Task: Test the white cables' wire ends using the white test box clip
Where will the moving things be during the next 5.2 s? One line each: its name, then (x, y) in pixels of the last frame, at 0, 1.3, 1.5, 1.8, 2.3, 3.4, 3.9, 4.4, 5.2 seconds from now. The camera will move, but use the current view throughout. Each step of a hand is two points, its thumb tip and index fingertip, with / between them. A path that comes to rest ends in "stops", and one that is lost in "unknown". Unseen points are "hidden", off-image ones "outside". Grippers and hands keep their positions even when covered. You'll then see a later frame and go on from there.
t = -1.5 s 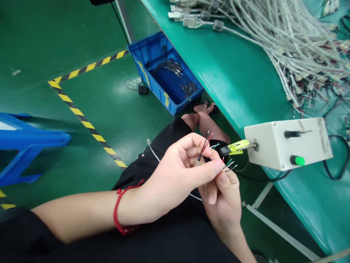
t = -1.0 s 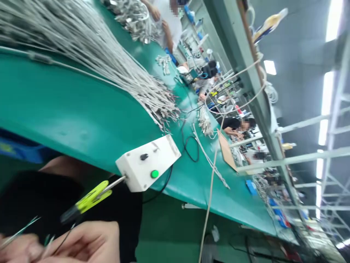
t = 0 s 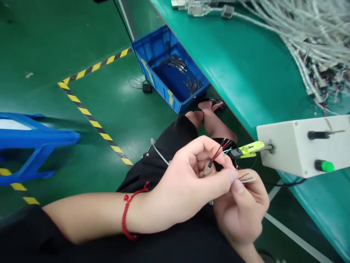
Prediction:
white USB cable with stripped wire ends: (207, 170) (204, 170) (205, 172) (204, 173) (192, 162) hidden (323, 143) stops
white USB cable with stripped wire ends: (236, 183) (235, 177) (236, 178) (236, 178) (207, 203) hidden (259, 240) hidden (214, 174)
left hand: (247, 179)/(218, 166) (245, 190)/(215, 170) (247, 198)/(216, 172) (244, 194)/(215, 173) (230, 170)/(206, 162) unknown
right hand: (232, 177)/(232, 180) (225, 176)/(225, 180) (225, 179)/(227, 182) (225, 178)/(228, 182) (218, 175)/(223, 174) unknown

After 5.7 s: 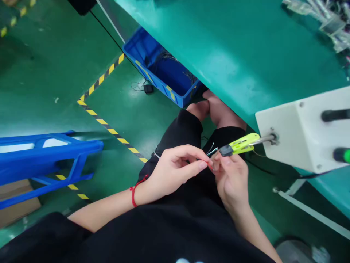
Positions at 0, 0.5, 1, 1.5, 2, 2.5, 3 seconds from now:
white USB cable with stripped wire ends: (208, 157) (197, 145) (188, 154) (193, 153) stops
left hand: (208, 164)/(209, 162) (204, 154)/(208, 149) (207, 152)/(205, 149) (205, 153)/(206, 149) (204, 152)/(208, 150) (207, 152)/(210, 149) (211, 151)/(214, 149)
right hand: (221, 156)/(217, 159) (268, 150)/(234, 133) (269, 146)/(240, 135) (267, 146)/(238, 136) (264, 146)/(239, 135) (264, 143)/(238, 135) (264, 146)/(237, 134)

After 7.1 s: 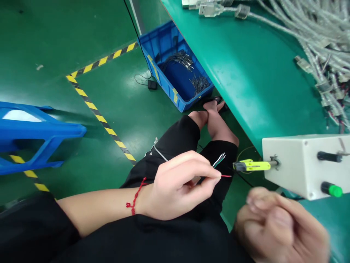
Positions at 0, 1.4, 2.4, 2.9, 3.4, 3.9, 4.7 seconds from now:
yellow test box clip with black tips: (252, 167) (250, 167) (242, 172) (244, 170) (244, 170) (247, 172) (247, 173)
right hand: (264, 199)/(262, 185) (263, 174)/(241, 171) (251, 175)/(242, 159) (253, 175)/(241, 158) (251, 189)/(244, 166) (237, 176)/(248, 156) (231, 173)/(251, 159)

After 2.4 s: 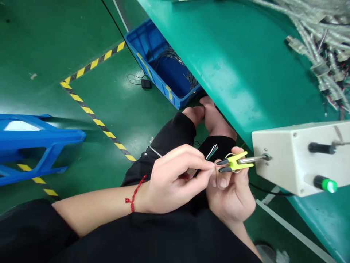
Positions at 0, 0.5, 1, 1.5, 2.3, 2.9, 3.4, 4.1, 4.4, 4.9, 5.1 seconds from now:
white USB cable with stripped wire ends: (196, 171) (197, 171) (196, 173) (196, 173) (194, 171) (195, 171) (192, 171) (191, 172) (190, 172) stops
right hand: (243, 166)/(235, 151) (246, 165)/(233, 150) (244, 180)/(238, 158) (230, 168)/(241, 147) (223, 166)/(243, 150) (302, 188)/(340, 178) (303, 193)/(335, 185) (297, 193)/(339, 189) (300, 192)/(337, 187) (292, 194)/(349, 186) (290, 188)/outside

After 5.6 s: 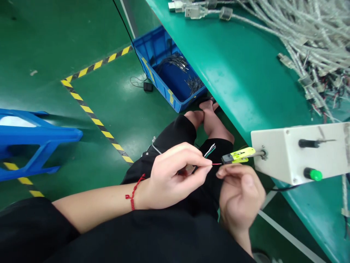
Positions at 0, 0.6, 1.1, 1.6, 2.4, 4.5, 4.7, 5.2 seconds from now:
white USB cable with stripped wire ends: (190, 169) (192, 165) (197, 165) (196, 167) (195, 166) (186, 167) (186, 169) (188, 165)
left hand: (208, 168)/(212, 165) (208, 164)/(212, 162) (213, 165)/(216, 164) (214, 166)/(219, 164) (212, 165)/(216, 163) (203, 165)/(207, 163) (205, 166)/(210, 164) (206, 164)/(210, 162)
right hand: (247, 175)/(232, 171) (259, 157)/(235, 157) (262, 166)/(229, 153) unknown

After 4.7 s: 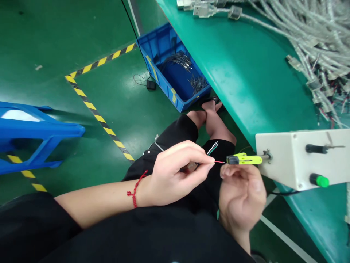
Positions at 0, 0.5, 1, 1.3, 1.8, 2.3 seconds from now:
right hand: (252, 179)/(237, 167) (276, 167)/(240, 147) (257, 161)/(241, 150) (271, 160)/(239, 140) (251, 161)/(245, 153) (253, 164)/(250, 153)

